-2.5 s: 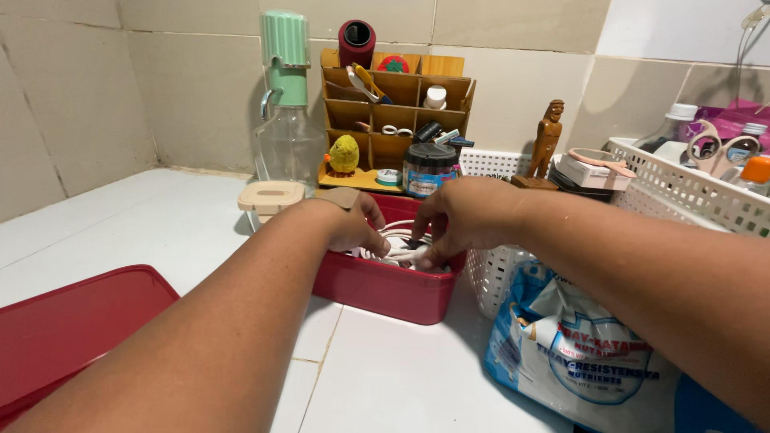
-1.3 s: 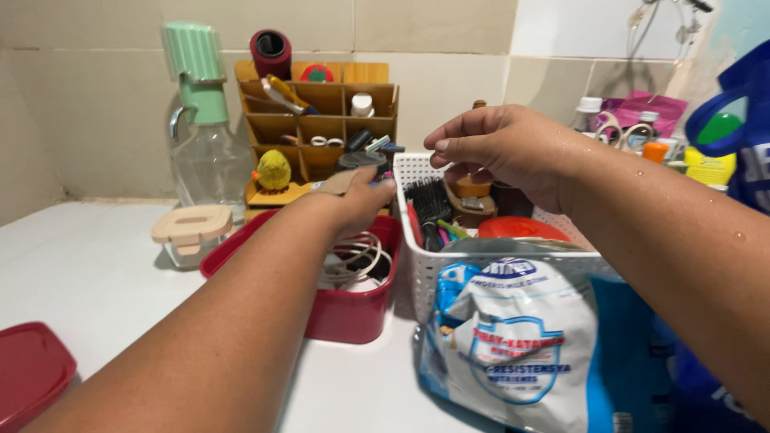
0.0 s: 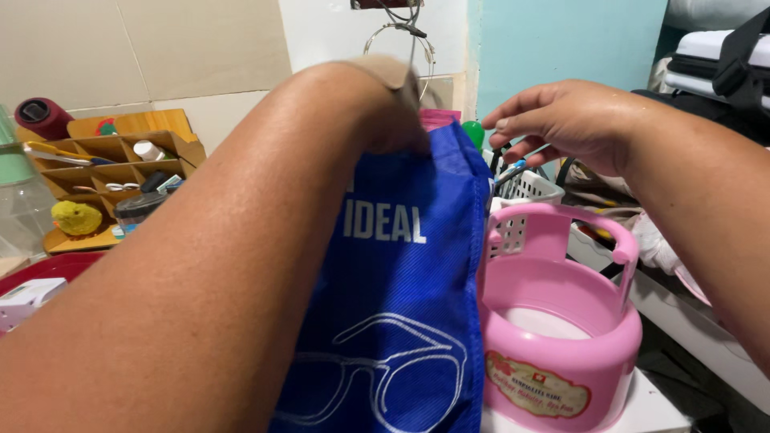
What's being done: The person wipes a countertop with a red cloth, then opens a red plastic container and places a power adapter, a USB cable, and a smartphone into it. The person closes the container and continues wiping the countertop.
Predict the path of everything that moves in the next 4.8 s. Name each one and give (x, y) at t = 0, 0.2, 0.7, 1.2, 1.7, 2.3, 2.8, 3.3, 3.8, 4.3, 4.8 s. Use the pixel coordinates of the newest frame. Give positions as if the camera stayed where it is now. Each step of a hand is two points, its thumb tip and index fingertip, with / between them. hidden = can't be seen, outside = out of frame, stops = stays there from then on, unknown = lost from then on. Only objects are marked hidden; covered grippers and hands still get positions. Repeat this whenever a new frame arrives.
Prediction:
black smartphone: hidden hidden hidden hidden hidden hidden hidden hidden hidden (495, 187) (545, 127)
blue printed tote bag: (385, 283) (414, 246) (400, 224) (421, 215) (324, 155) stops
left hand: (426, 153)/(404, 130) (513, 116)/(496, 115) (454, 167)/(425, 165) (464, 184)/(443, 181) (475, 191)/(458, 188) (475, 194)/(461, 191) (474, 197)/(463, 193) (471, 200)/(464, 195) (466, 200)/(461, 194) (451, 195)/(450, 188) (455, 200)/(459, 192)
right hand: (504, 126)/(489, 125) (482, 148)/(473, 151) (475, 199)/(476, 205) (485, 205)/(471, 212) (493, 229)/(485, 232) (466, 176)/(472, 189) (495, 244)/(484, 247) (487, 243)/(478, 250) (496, 234)/(487, 237) (489, 173)/(488, 180) (572, 71)/(569, 80)

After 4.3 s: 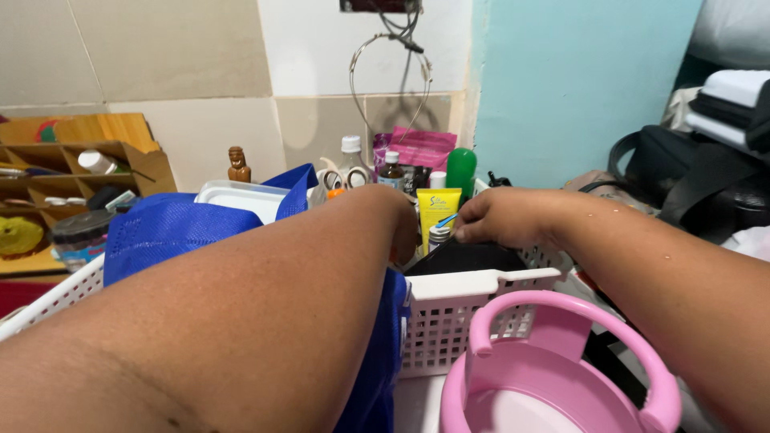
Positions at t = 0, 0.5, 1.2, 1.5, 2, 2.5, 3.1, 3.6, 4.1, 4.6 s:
black smartphone: (467, 257) (532, 194) (532, 201) (524, 194) (450, 147) (266, 152) outside outside outside outside
left hand: (415, 256)/(418, 241) (418, 265)/(427, 249) (419, 270)/(436, 254) (434, 215)/(435, 211) (410, 55)/(406, 101) (164, 102)/(198, 119) outside outside outside outside
right hand: (460, 239)/(460, 246) (573, 128)/(569, 137) (617, 173)/(602, 179) (608, 173)/(593, 178) (551, 118)/(532, 129) (364, 97)/(346, 116) outside outside outside outside

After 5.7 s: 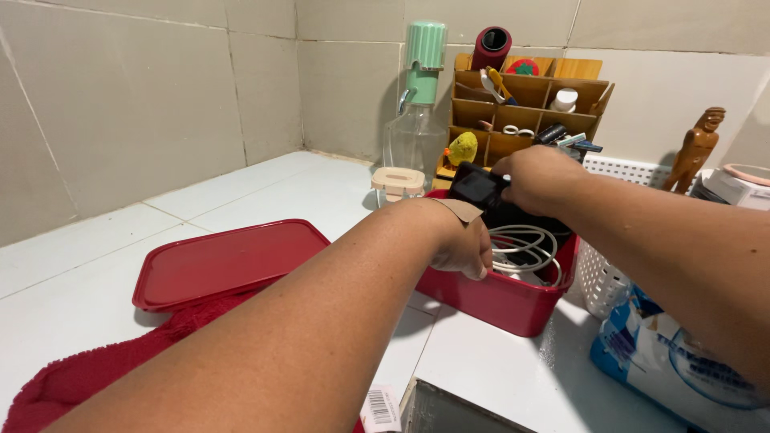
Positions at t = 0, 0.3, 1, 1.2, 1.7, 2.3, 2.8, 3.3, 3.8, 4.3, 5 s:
red plastic container: (496, 279) (496, 279) (496, 279) (496, 279) (496, 279) (505, 280) (507, 281) (501, 281) (502, 285) (485, 262) (485, 247)
black smartphone: (505, 202) (503, 214) (520, 173) (522, 199) (527, 216) (525, 228) (522, 228) (503, 224) (518, 237) (499, 211) (499, 211)
white power adapter: hidden hidden (464, 223) (467, 219) (475, 209) (458, 247) hidden hidden hidden (454, 223) (454, 223)
left hand: (477, 278)/(484, 274) (484, 278)/(484, 275) (471, 227)/(461, 194) (462, 246)/(451, 228) (461, 236)/(455, 223) (486, 248)/(464, 229) (469, 224)/(457, 226) (465, 223)/(450, 225) (444, 236)/(438, 227) (433, 214)/(428, 208) (418, 210)/(414, 205)
right hand: (509, 199)/(498, 172) (498, 210)/(489, 188) (521, 151)/(515, 137) (519, 167)/(510, 160) (516, 195)/(507, 175) (513, 207)/(502, 190) (510, 209)/(498, 198) (515, 211)/(497, 199) (557, 232)/(543, 220) (574, 177)/(560, 148) (551, 257)/(565, 248)

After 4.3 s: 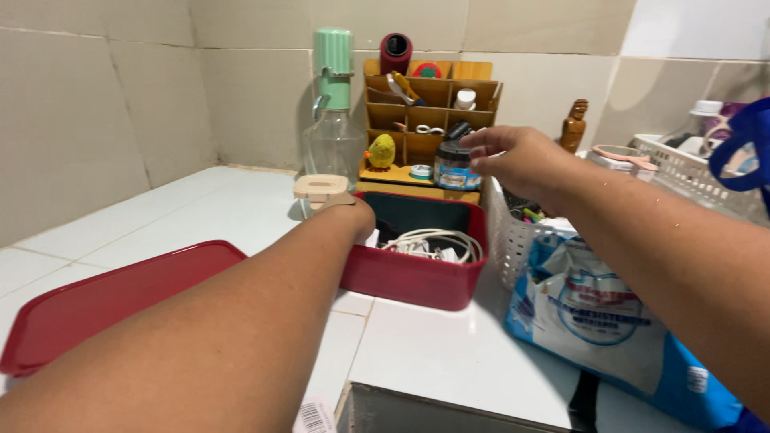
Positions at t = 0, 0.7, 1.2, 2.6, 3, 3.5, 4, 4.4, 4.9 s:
red plastic container: (415, 259) (412, 244) (422, 247) (406, 236) stops
red lid with ice cream label: (114, 301) (114, 301) (114, 301) (114, 301) (114, 301) (114, 301) (114, 301) (114, 301) (71, 329)
red cloth: (300, 422) (300, 422) (300, 422) (300, 422) (300, 422) (300, 422) outside (91, 406) (91, 406)
left hand: (361, 220)/(355, 215) (346, 217)/(341, 213) (352, 214)/(353, 218) (540, 224)/(509, 199) (424, 284)/(380, 240) outside outside unknown
right hand: (479, 171)/(465, 147) (469, 244)/(480, 235) (474, 265)/(484, 245) (588, 238)/(567, 205) (526, 268)/(500, 194) outside/(101, 377) outside/(24, 429) outside (146, 349)/(143, 326)

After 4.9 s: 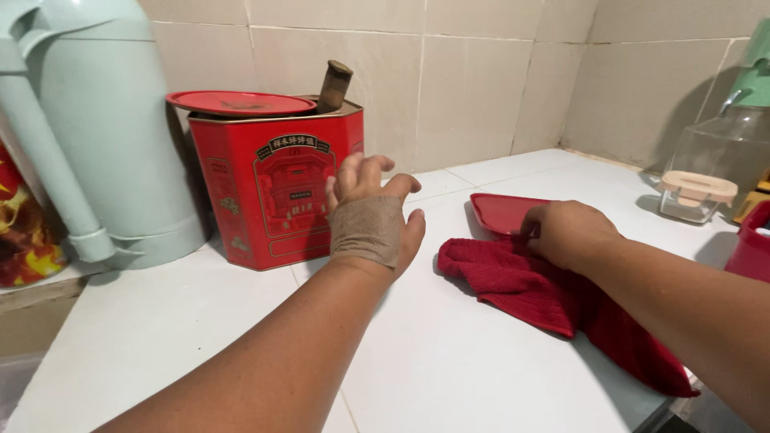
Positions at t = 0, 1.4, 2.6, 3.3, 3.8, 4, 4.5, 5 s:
red plastic container: (753, 247) outside outside outside outside outside outside outside
red lid with ice cream label: (520, 214) outside outside outside outside outside outside outside
left hand: (418, 217)/(414, 192) outside (687, 213)/(694, 227) outside/(739, 232) outside outside outside outside

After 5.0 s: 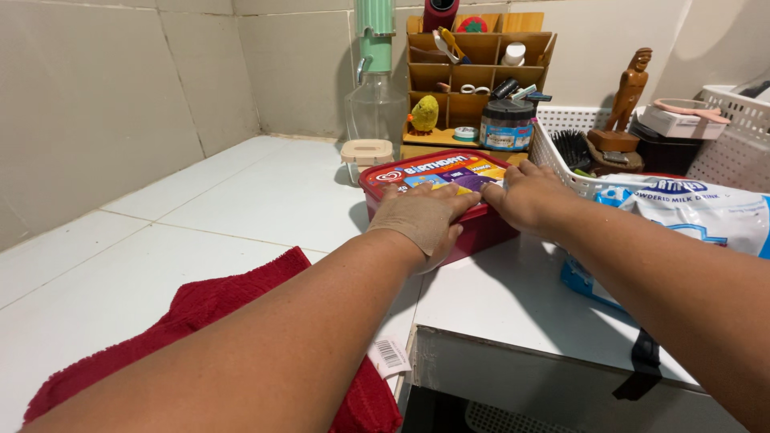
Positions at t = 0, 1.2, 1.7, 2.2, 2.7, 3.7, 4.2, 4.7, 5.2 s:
red plastic container: (451, 219) (478, 202) (442, 233) stops
red lid with ice cream label: (440, 180) (481, 170) (448, 208) stops
red cloth: (192, 331) (192, 331) (192, 331) (232, 314) (211, 358) (248, 320) (282, 255) (294, 230) (269, 238)
left hand: (456, 232)/(473, 198) (441, 204)/(479, 182) (382, 220)/(373, 174) (165, 327)/(150, 293) outside (193, 344)/(183, 314) (205, 281)/(184, 254) (175, 288)/(150, 271) (149, 284)/(129, 273)
right hand: (487, 189)/(510, 173) (512, 234)/(512, 182) (449, 240)/(447, 171) (195, 373)/(198, 310) (165, 398)/(186, 355) (206, 370)/(220, 296) (273, 261)/(272, 233) (287, 238)/(286, 212) (261, 266)/(255, 243)

